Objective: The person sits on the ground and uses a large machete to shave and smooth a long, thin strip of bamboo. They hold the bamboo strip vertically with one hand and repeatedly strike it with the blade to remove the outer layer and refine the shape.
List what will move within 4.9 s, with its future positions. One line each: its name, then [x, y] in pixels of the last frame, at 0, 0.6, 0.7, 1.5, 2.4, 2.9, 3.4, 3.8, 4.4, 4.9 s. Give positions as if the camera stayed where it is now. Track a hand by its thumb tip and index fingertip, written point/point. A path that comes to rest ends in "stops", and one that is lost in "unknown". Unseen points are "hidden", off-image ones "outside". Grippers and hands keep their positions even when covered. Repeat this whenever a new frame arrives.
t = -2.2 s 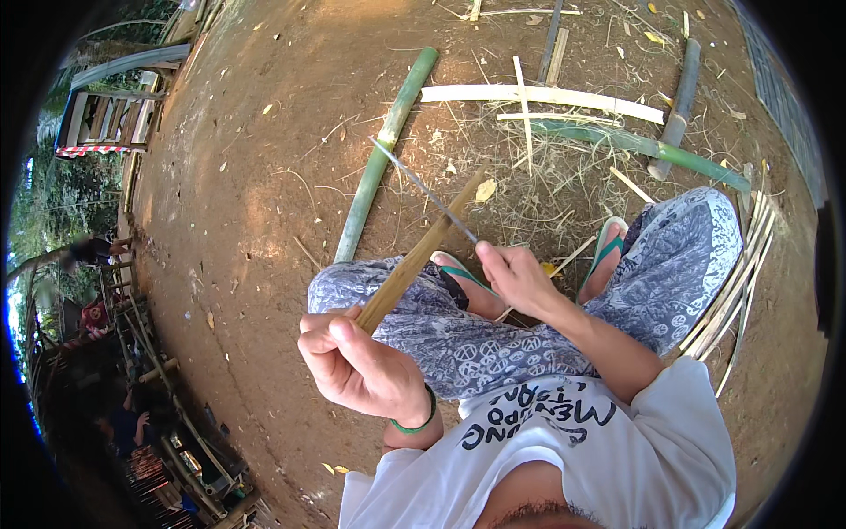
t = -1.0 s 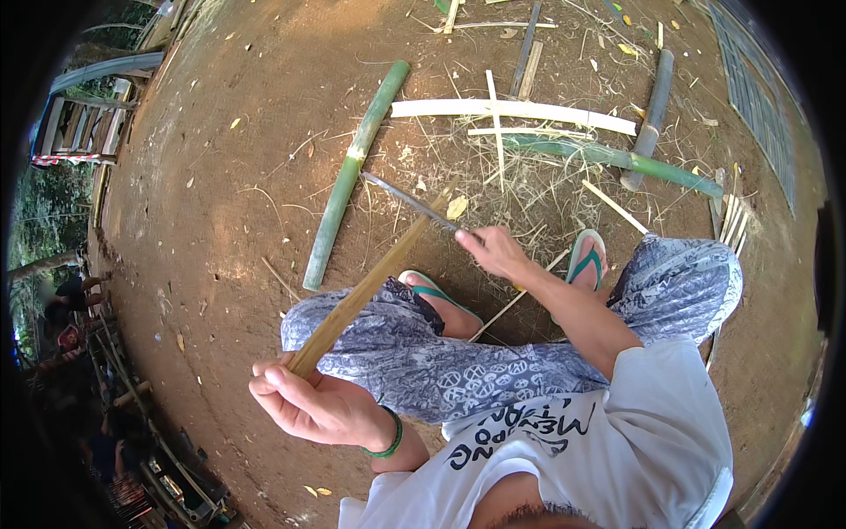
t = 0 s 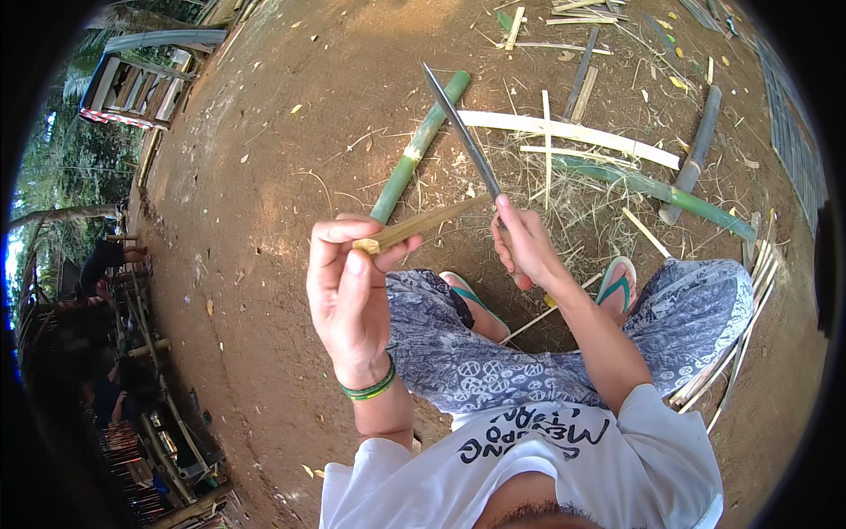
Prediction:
machete: [476, 156] [407, 225] [413, 242] [522, 200] [535, 191] [522, 257] [518, 272] [565, 127] [563, 145] [555, 174]
long bamboo strip with one dark side: [423, 222] [495, 244] [502, 253] [463, 282] [569, 130] [566, 123] [559, 133] [577, 162] [560, 171] [554, 155]
left hand: [349, 258]/[363, 228] [468, 280]/[455, 251] [475, 282]/[462, 256] [386, 381]/[385, 354] [540, 236]/[568, 212] [540, 250]/[557, 213] [537, 268]/[567, 238] [537, 289]/[565, 254] [522, 317]/[551, 285] [510, 333]/[541, 302]
right hand: [501, 199]/[502, 244] [531, 351]/[545, 349] [531, 357]/[550, 350] [504, 226]/[492, 252] [592, 246]/[615, 222] [585, 278]/[625, 242] [592, 278]/[631, 247] [623, 198]/[651, 191] [624, 191]/[654, 182] [623, 179]/[646, 161]

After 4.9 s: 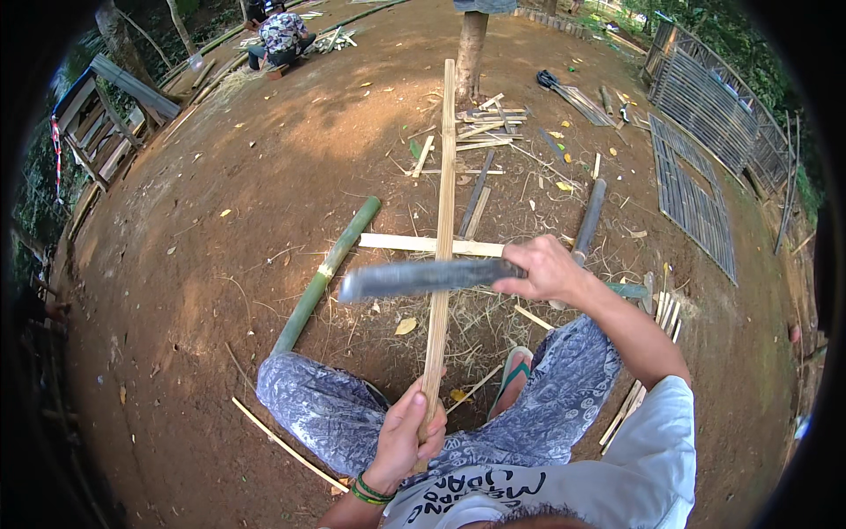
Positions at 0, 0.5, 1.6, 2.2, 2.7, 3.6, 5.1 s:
machete: [446, 275] [479, 221] [421, 254] [426, 270] [416, 313] [430, 248] [509, 133]
long bamboo strip with one dark side: [443, 258] [441, 281] [450, 236] [461, 237] [454, 236] [449, 268] [413, 272]
left hand: [419, 395]/[442, 372] [408, 414]/[434, 396] [437, 299]/[457, 280] [447, 309]/[468, 293] [441, 330]/[452, 305] [430, 372]/[441, 344] [386, 373]/[414, 347]
right hand: [498, 269]/[520, 254] [519, 227]/[541, 221] [470, 281]/[494, 279] [479, 302]/[509, 282] [479, 299]/[510, 280] [489, 272]/[517, 262] [537, 186]/[543, 216]

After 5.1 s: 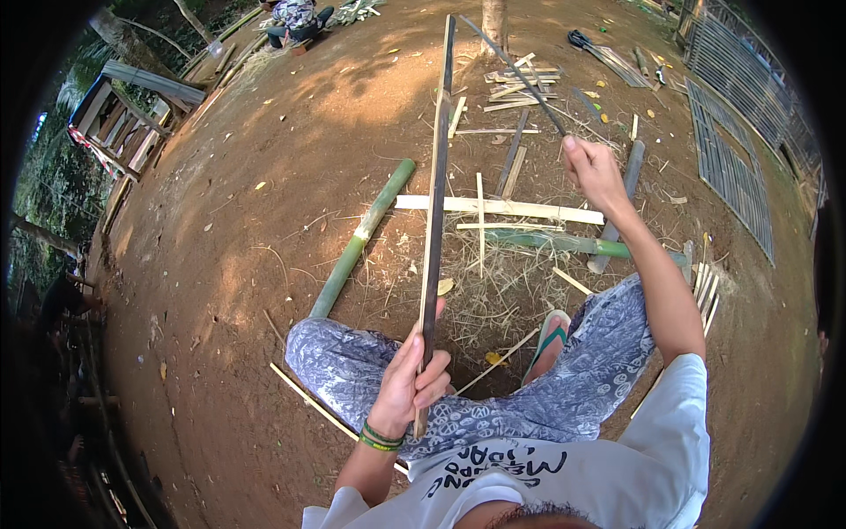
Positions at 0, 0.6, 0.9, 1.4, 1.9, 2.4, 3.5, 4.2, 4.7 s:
machete: [529, 86] [423, 287] [425, 276] [439, 210] [444, 244] [496, 124] [523, 98] [588, 77] [512, 95]
long bamboo strip with one dark side: [435, 231] [451, 186] [460, 193] [466, 199] [466, 203] [490, 212] [479, 234] [504, 246] [474, 204]
left hand: [408, 335]/[439, 309] [428, 250]/[470, 253] [437, 266]/[485, 274] [444, 293]/[457, 260] [440, 323]/[458, 285] [440, 353]/[465, 319] [416, 390]/[445, 366] [447, 322]/[467, 314] [459, 229]/[486, 240]
right hand: [561, 140]/[571, 172] [483, 299]/[512, 270] [490, 289]/[523, 257] [500, 256]/[529, 231] [511, 246]/[541, 230] [542, 187]/[559, 192] [574, 134]/[582, 155] [551, 122]/[562, 140] [532, 154]/[541, 166]

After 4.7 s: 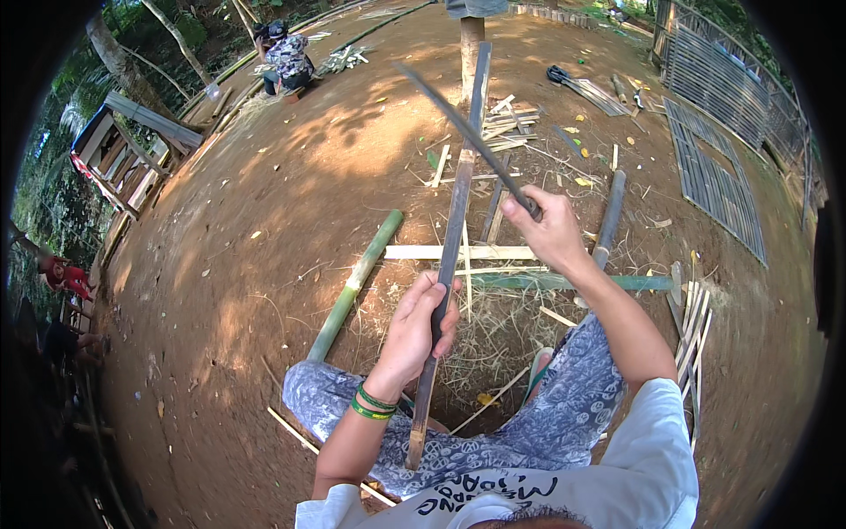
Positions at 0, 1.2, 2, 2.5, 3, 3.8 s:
machete: [482, 149] [433, 255] [494, 152] [522, 128] [439, 224] [426, 259]
long bamboo strip with one dark side: [449, 255] [445, 277] [449, 296] [428, 311] [436, 305] [424, 305]
left hand: [436, 278]/[462, 288] [427, 322]/[445, 343] [420, 363]/[433, 384] [407, 356]/[425, 381] [419, 328]/[437, 360] [408, 348]/[422, 380]
right hand: [502, 205]/[514, 214] [492, 255]/[519, 244] [517, 211]/[538, 218] [547, 176]/[550, 204] [475, 265]/[511, 259] [472, 286]/[508, 268]

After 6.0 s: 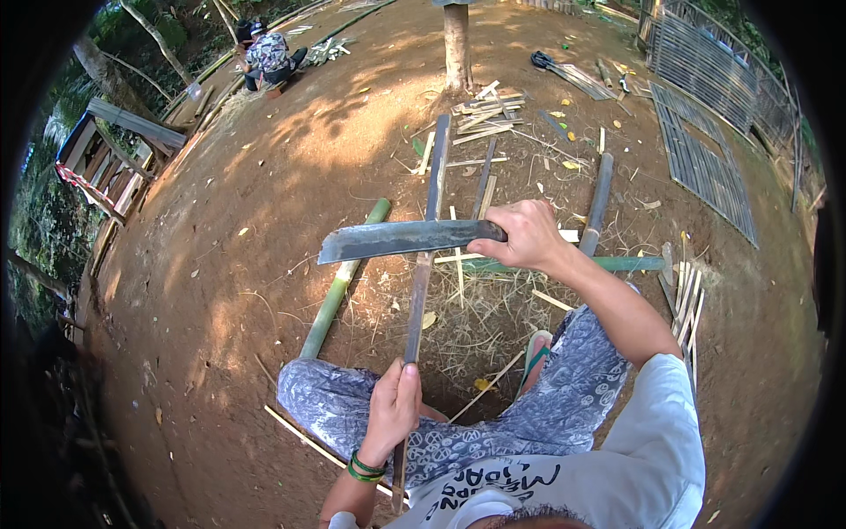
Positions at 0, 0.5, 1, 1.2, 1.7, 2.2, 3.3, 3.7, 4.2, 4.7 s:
machete: [423, 235] [425, 256] [467, 153] [477, 130] [420, 237] [441, 199] [415, 227] [405, 238] [425, 217] [459, 162]
long bamboo strip with one dark side: [418, 302] [424, 306] [435, 316] [431, 317] [422, 303] [422, 306] [380, 290] [410, 300] [408, 308] [413, 326]
left hand: [408, 365]/[415, 388] [411, 373]/[417, 395] [413, 398]/[416, 414] [414, 393]/[415, 410] [418, 362]/[419, 355] [413, 375]/[410, 364] [378, 316]/[384, 290] [399, 316]/[422, 295] [398, 327]/[422, 302] [394, 357]/[421, 335]
right hand: [466, 250]/[500, 236] [473, 261]/[501, 244] [507, 197]/[522, 201] [515, 168]/[532, 184] [464, 254]/[498, 243] [484, 219]/[511, 217] [462, 248]/[485, 251] [451, 260]/[485, 246] [467, 233]/[497, 230] [494, 186]/[517, 195]

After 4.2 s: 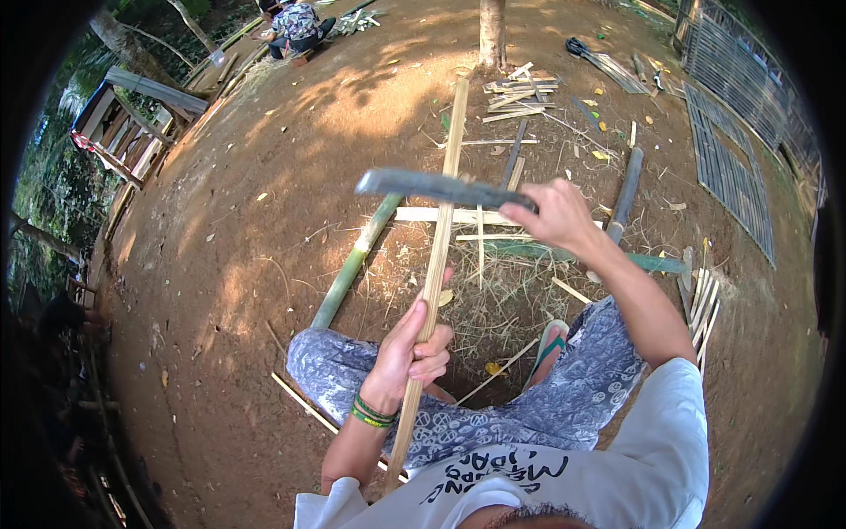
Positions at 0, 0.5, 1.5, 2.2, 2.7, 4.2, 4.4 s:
machete: [456, 192] [496, 139] [537, 134] [481, 279] [486, 248] [477, 169] [480, 130]
long bamboo strip with one dark side: [432, 284] [435, 304] [423, 301] [399, 255] [383, 238] [500, 196] [494, 186]
left hand: [420, 303]/[447, 280] [413, 335]/[442, 313] [323, 331]/[394, 301] [355, 231]/[367, 228] [323, 207]/[372, 181] [497, 176]/[513, 164] [493, 177]/[511, 160]
right hand: [500, 213]/[529, 213] [531, 168]/[552, 180] [509, 162]/[515, 174] [472, 298]/[475, 311] [475, 270]/[474, 289] [542, 165]/[590, 142] [544, 153]/[594, 134]

